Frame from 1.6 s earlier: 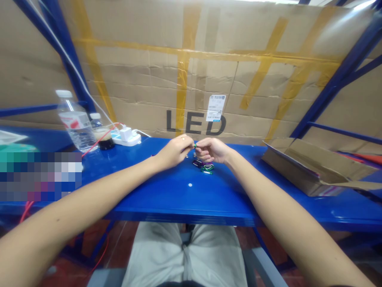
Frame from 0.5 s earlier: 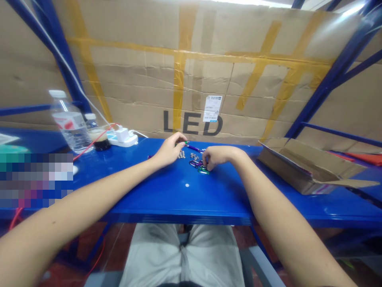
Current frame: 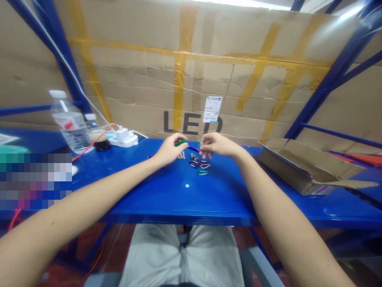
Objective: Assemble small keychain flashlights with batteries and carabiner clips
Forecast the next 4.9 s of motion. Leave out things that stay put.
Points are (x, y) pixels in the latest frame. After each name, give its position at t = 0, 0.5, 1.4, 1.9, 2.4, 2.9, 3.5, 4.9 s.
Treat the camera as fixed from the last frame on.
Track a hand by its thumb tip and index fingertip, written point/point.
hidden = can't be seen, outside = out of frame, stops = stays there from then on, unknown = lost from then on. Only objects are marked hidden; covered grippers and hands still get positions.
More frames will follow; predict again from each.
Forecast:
green keychain flashlight: (181, 143) (180, 139) (179, 139) (179, 135) (178, 135) (179, 138) (180, 140) (184, 142)
green carabiner clip: (201, 147) (189, 143) (187, 143) (186, 143) (184, 144) (184, 144) (187, 144) hidden
left hand: (187, 143)/(187, 141) (188, 142)/(184, 140) (185, 142)/(183, 141) (181, 140)/(188, 139) (180, 141)/(187, 143) (178, 141)/(186, 144) (177, 139)/(184, 141) (168, 121)/(183, 133)
right hand: (200, 150)/(203, 148) (189, 143)/(190, 140) (189, 147)/(190, 151) (191, 147)/(188, 150) (193, 149)/(187, 150) (191, 149)/(186, 150) (191, 146)/(189, 148) (187, 145)/(185, 142)

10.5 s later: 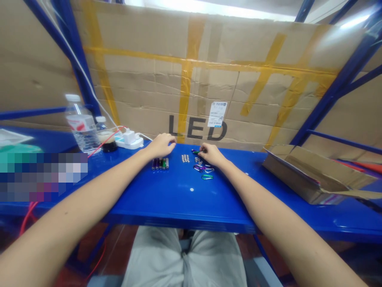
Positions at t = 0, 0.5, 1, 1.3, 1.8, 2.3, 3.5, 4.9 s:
green keychain flashlight: (196, 153) (195, 153) (187, 149) (179, 149) (180, 150) (187, 153) stops
silver keychain flashlight: (167, 163) (167, 163) (167, 163) (167, 163) hidden hidden (196, 153) (191, 162)
left hand: (174, 143)/(175, 145) (169, 141)/(175, 140) (165, 139)/(171, 137) (166, 144)/(172, 144) (169, 167)/(174, 159) (174, 161)/(180, 151) (182, 161)/(183, 164) (178, 162)/(180, 163)
right hand: (199, 153)/(200, 152) (199, 154)/(201, 154) (192, 152)/(192, 148) (186, 152)/(185, 149) (186, 153)/(185, 151) (186, 146)/(186, 147) (196, 158)/(195, 155) (194, 169)/(193, 169)

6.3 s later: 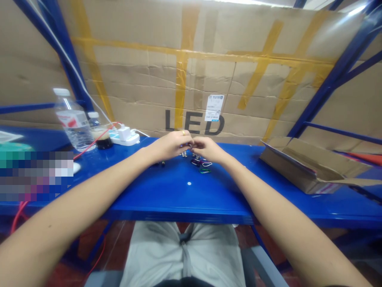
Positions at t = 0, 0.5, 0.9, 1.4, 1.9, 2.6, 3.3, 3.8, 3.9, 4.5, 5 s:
left hand: (191, 147)/(193, 147) (192, 147)/(194, 147) (191, 148)/(193, 147) (189, 143)/(195, 140) (188, 145)/(199, 141) (181, 144)/(184, 146) (182, 157)/(183, 158) (178, 161)/(179, 160) (177, 161)/(178, 161) (191, 147)/(193, 145) (189, 145)/(192, 144)

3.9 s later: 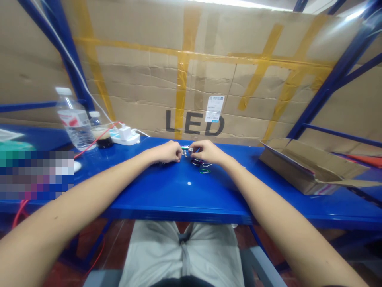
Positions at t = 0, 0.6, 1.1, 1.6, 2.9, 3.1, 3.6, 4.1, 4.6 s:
silver keychain flashlight: (191, 150) (194, 147) (193, 147) (194, 145) (192, 147) (191, 148) (188, 146) (183, 148) (187, 144)
flashlight end cap with chain: hidden hidden hidden hidden hidden hidden hidden (198, 153) (202, 146)
left hand: (177, 160)/(179, 161) (191, 147)/(193, 145) (189, 145)/(192, 145) (183, 157)/(183, 161) (191, 147)/(192, 148) (191, 148)/(192, 147) (190, 146)/(189, 145) (185, 142)/(187, 139) (189, 143)/(190, 145)
right hand: (193, 155)/(189, 154) (195, 151)/(193, 152) (195, 151)/(192, 150) (197, 149)/(193, 147) (193, 153)/(192, 153) (192, 153)/(191, 153) (190, 152)/(188, 148) (204, 155)/(197, 156) (202, 148)/(201, 148)

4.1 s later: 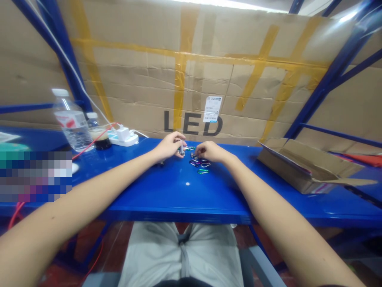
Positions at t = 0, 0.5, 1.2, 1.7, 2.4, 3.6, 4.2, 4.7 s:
silver keychain flashlight: (181, 149) (185, 144) (187, 144) (189, 148) (190, 147) (188, 147) (186, 142) (182, 136)
flashlight end cap with chain: (196, 154) (200, 147) (192, 144) (194, 148) (194, 147) (192, 148) (191, 142) (186, 134)
silver carabiner clip: (205, 164) (205, 164) (205, 164) (205, 164) (205, 164) (206, 166) (196, 145) (191, 140)
left hand: (184, 142)/(185, 139) (187, 144)/(189, 145) (188, 142)/(187, 150) (190, 148)/(190, 150) (191, 149)/(192, 150) (189, 148)/(190, 148) (191, 144)/(187, 145) (187, 141)/(187, 139)
right hand: (203, 155)/(196, 157) (200, 148)/(200, 148) (192, 144)/(192, 145) (190, 149)/(195, 154) (195, 149)/(198, 150) (209, 168)/(206, 165) (194, 150)/(195, 144) (192, 144)/(192, 144)

